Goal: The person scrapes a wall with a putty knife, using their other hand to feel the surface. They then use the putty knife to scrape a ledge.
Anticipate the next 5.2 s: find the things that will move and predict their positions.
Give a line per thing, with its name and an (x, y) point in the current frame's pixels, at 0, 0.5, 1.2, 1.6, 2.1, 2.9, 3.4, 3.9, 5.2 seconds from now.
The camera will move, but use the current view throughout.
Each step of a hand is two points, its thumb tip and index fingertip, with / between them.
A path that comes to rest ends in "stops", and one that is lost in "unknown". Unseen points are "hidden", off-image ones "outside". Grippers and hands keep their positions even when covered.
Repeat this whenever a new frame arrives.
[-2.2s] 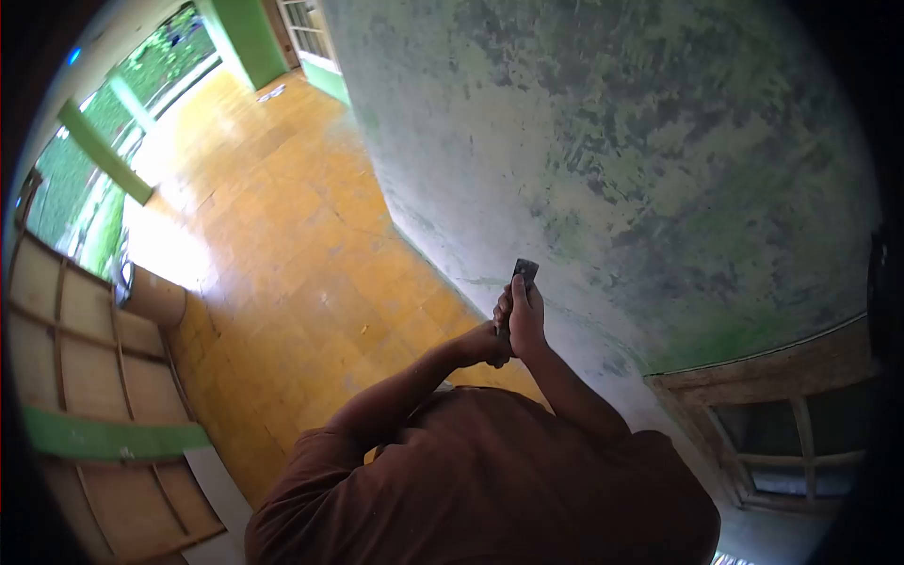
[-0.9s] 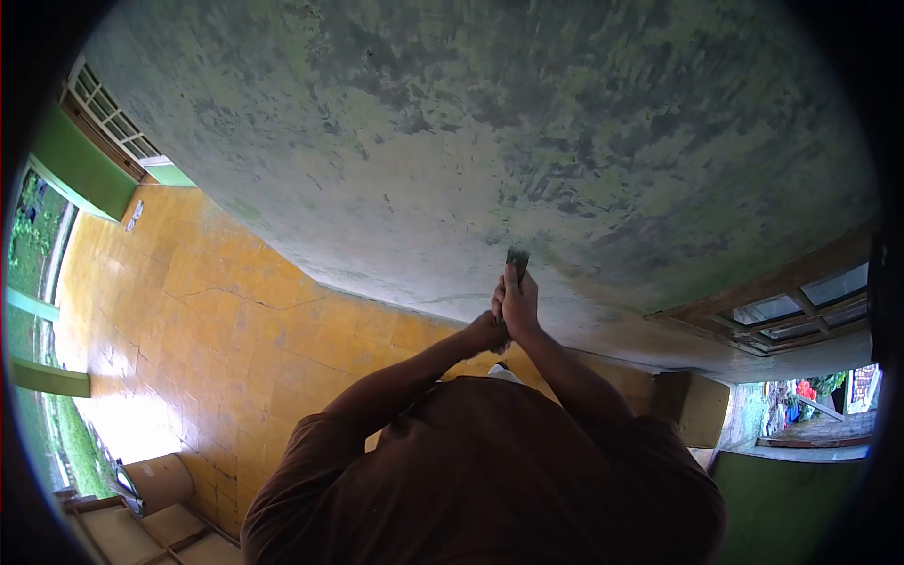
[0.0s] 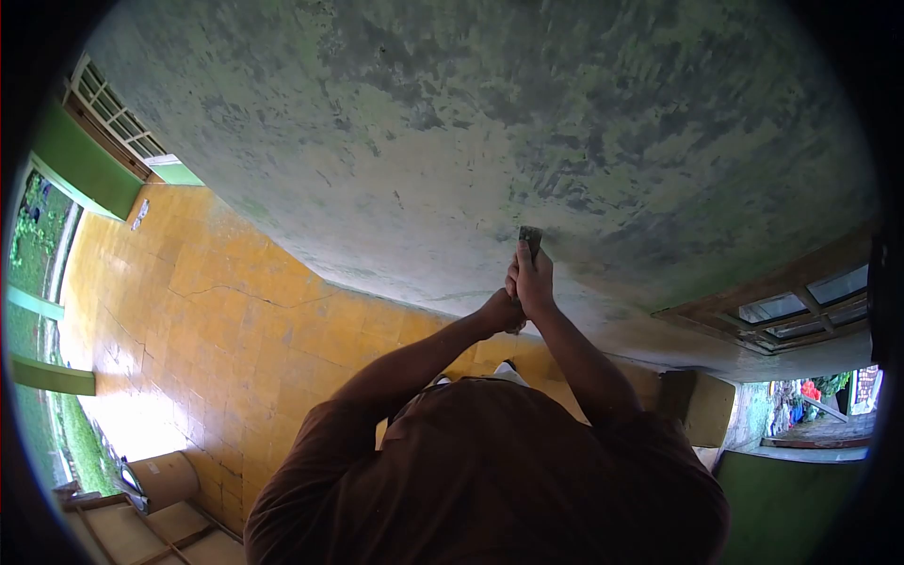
putty knife with green handle: (525, 264) (526, 263) (526, 254) (523, 271) (528, 263) (532, 263) (529, 271) (530, 292) (522, 291)
left hand: (533, 309)/(527, 311) (540, 309)/(532, 311) (547, 301)/(541, 303) (543, 310)/(536, 313) (547, 307)/(542, 309) (561, 303)/(556, 308) (559, 308)/(552, 315) (559, 324)/(552, 331) (528, 329)/(524, 332)
right hand: (522, 242)/(518, 260) (520, 240)/(518, 260) (518, 237)/(518, 257) (516, 249)/(516, 270) (521, 238)/(521, 261) (522, 241)/(526, 266) (519, 248)/(524, 272) (519, 264)/(524, 288) (518, 266)/(514, 284)

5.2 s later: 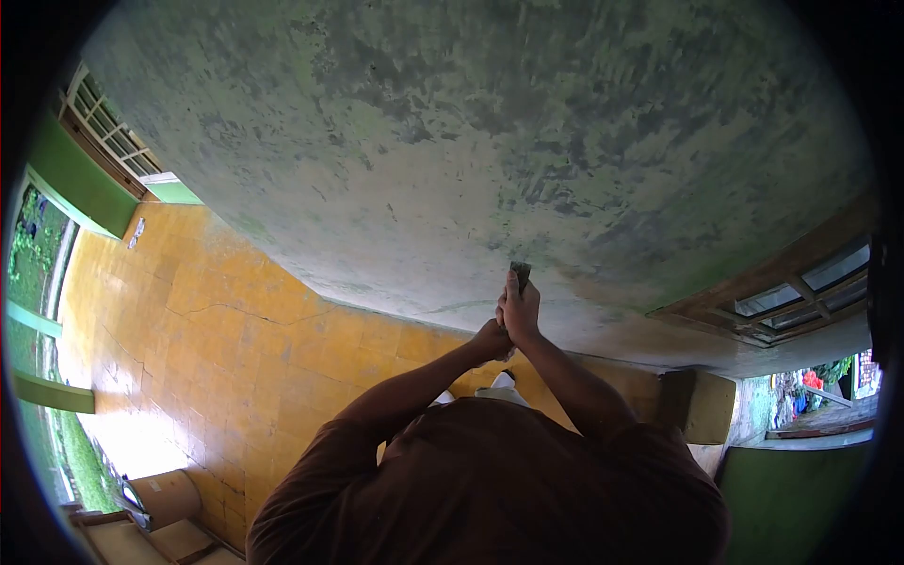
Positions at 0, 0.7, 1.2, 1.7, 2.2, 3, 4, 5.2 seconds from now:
putty knife with green handle: (516, 297) (521, 282) (518, 293) (521, 290) (529, 273) (530, 267) (480, 339) (548, 286)
left hand: (523, 334)/(519, 337) (526, 321)/(521, 322) (525, 330)/(521, 332) (525, 326)/(520, 329) (528, 313)/(520, 317) (528, 303)/(519, 315) (487, 364)/(486, 348) (397, 226)/(385, 217)
right hand: (510, 272)/(507, 290) (517, 257)/(512, 277) (513, 270)/(510, 290) (518, 266)/(515, 285) (526, 245)/(519, 266) (526, 239)/(519, 261) (515, 345)/(519, 336) (528, 291)/(546, 289)

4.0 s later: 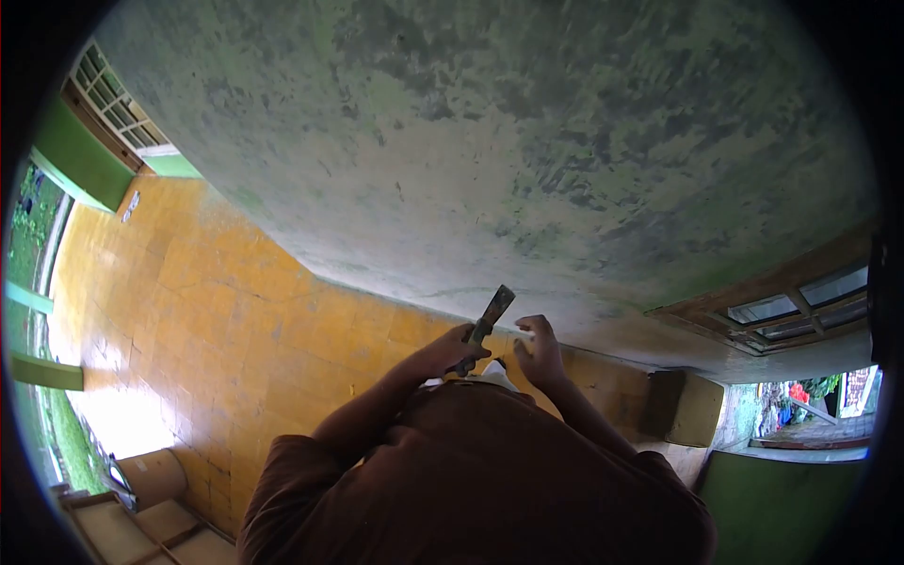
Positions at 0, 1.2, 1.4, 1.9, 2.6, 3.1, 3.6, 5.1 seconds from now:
putty knife with green handle: (483, 326) (563, 278) (556, 267) (559, 261) (552, 245) (554, 256) (560, 261) (570, 285)
left hand: (489, 353)/(488, 336) (407, 205)/(394, 195) (412, 196)/(402, 190) (418, 194)/(404, 191) (462, 191)/(405, 180) stops
right hand: (519, 335)/(523, 326) (543, 281)/(561, 281) (532, 272)/(554, 275) (534, 265)/(553, 269) (527, 257)/(548, 260) (531, 267)/(550, 272) (540, 280)/(557, 282) (541, 304)/(554, 298)

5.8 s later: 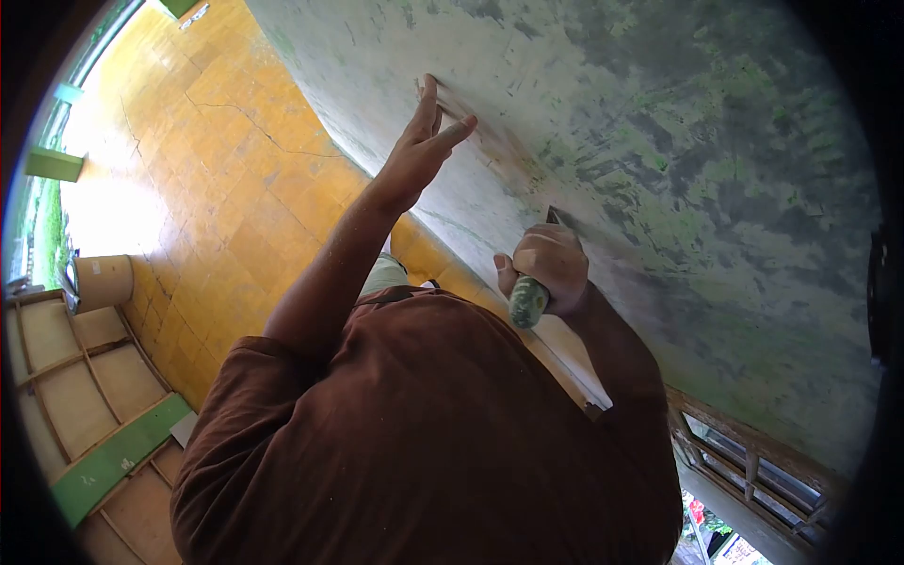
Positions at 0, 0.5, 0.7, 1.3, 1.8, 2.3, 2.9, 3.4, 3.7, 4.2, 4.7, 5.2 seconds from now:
putty knife with green handle: (540, 266) (523, 290) (525, 305) (525, 302) (522, 305) (524, 292) (525, 297) (525, 299) (526, 291) (524, 294) (531, 297) (533, 297)
left hand: (474, 119)/(430, 80) (474, 120)/(428, 82) (473, 120)/(427, 83) (470, 118)/(427, 86) (464, 120)/(424, 84) (465, 118)/(426, 87) (460, 116)/(426, 85) (457, 114)/(422, 85) stops
right hand: (489, 272)/(512, 291) (478, 290)/(502, 306) (480, 307)/(505, 322) (481, 302)/(507, 318) (473, 309)/(503, 324) (479, 287)/(504, 304) (478, 297)/(507, 309) (477, 296)/(501, 312) (482, 289)/(504, 307) (479, 288)/(501, 308) (481, 302)/(505, 311) (487, 289)/(511, 304)

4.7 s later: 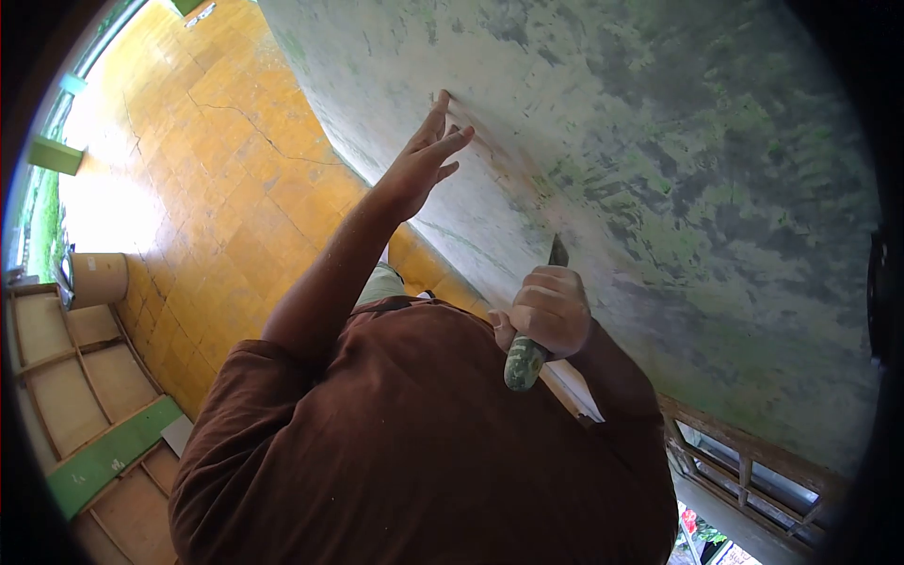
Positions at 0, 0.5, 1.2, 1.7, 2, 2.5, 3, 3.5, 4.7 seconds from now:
putty knife with green handle: (542, 308) (544, 308) (542, 302) (540, 296) (541, 301) (533, 300) (528, 305) (535, 298) (544, 268)
right hand: (495, 312)/(518, 321) (501, 300)/(524, 314) (493, 300)/(521, 313) (499, 290)/(525, 307) (493, 304)/(520, 312) (494, 290)/(516, 313) (488, 306)/(508, 316) (489, 298)/(507, 308) (506, 257)/(530, 273)

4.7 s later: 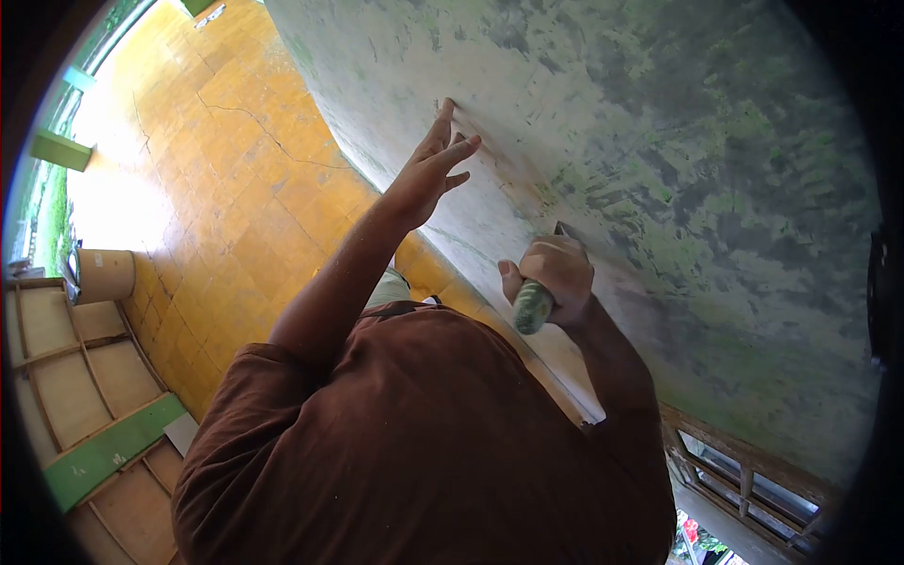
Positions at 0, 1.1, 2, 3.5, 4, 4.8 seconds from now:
putty knife with green handle: (544, 277) (559, 337) (492, 301) (524, 266) (504, 270) (514, 267)
left hand: (475, 138)/(447, 107) (523, 306)/(522, 313) (492, 224)/(515, 209) unknown
right hand: (506, 265)/(530, 282) (579, 335)/(574, 335) (508, 290)/(492, 284) (543, 251)/(522, 260) (521, 255)/(500, 265) (532, 252)/(511, 264)

